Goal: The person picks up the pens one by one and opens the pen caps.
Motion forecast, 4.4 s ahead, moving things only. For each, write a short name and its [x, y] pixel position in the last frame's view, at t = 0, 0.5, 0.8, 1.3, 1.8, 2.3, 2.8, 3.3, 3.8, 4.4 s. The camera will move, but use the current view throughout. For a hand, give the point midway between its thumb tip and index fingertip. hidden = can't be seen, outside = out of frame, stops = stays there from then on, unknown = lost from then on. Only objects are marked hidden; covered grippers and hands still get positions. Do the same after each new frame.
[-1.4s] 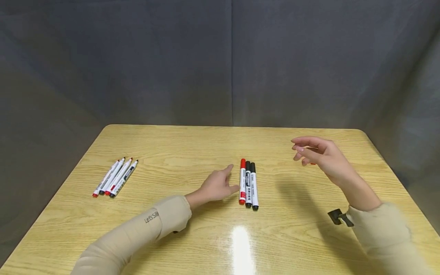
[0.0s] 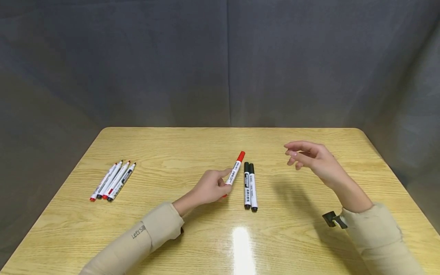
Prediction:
white marker with red end: [233, 176] [234, 174] [239, 176] [239, 176] [239, 175] [233, 177] [205, 174] [197, 171] [178, 169] [156, 167]
red marker cap: [241, 157] [244, 153] [251, 156] [257, 159] [258, 159] [260, 159] [310, 138] [305, 139] [317, 140] [326, 143]
left hand: [232, 175] [231, 177] [235, 180] [238, 177] [235, 175] [233, 174] [204, 172] [194, 169] [178, 168] [158, 165]
right hand: [284, 151] [270, 148] [256, 150] [251, 158] [254, 156] [256, 156] [305, 133] [301, 137] [312, 132] [324, 136]

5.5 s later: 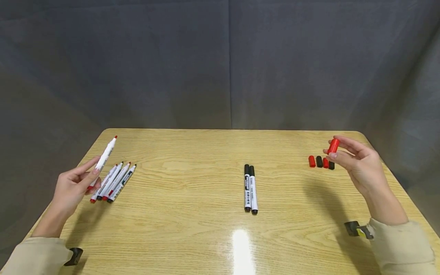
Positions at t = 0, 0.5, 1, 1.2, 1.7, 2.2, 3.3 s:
white marker with red end: [102, 161] [99, 167] [98, 171] [99, 176] [100, 179] [102, 178] [103, 177]
red marker cap: [333, 147] [336, 147] [341, 148] [341, 148] [345, 148] [349, 148] [350, 153]
left hand: [109, 161] [105, 168] [105, 170] [106, 173] [109, 179] [110, 182] [115, 174]
right hand: [326, 146] [328, 147] [332, 148] [333, 148] [336, 148] [339, 147] [342, 152]

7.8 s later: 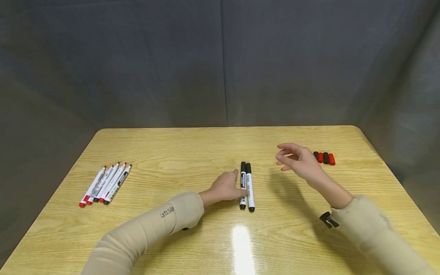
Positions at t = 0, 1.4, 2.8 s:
black marker with bold label: [243, 187] [248, 176] hidden
black marker cap: [243, 167] [253, 150] hidden
left hand: [242, 180] [249, 167] unknown
right hand: [274, 150] [250, 147] unknown

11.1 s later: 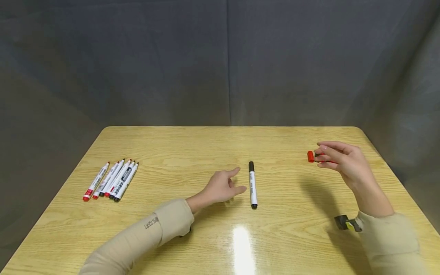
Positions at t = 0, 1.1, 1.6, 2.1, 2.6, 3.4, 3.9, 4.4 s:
white marker with black end: [253, 189] [253, 186] [257, 183] [256, 182] [253, 177] [252, 173] [249, 164] [246, 183]
black marker cap: [252, 166] [253, 166] [259, 158] [260, 155] [260, 152] [261, 150] [260, 141] [293, 128]
left hand: [242, 175] [253, 187] [256, 173] [257, 173] [254, 169] [254, 165] [249, 161] [245, 179]
right hand: [313, 146] [301, 144] [293, 143] [265, 147] [256, 148] [258, 141] [255, 140] [281, 126]

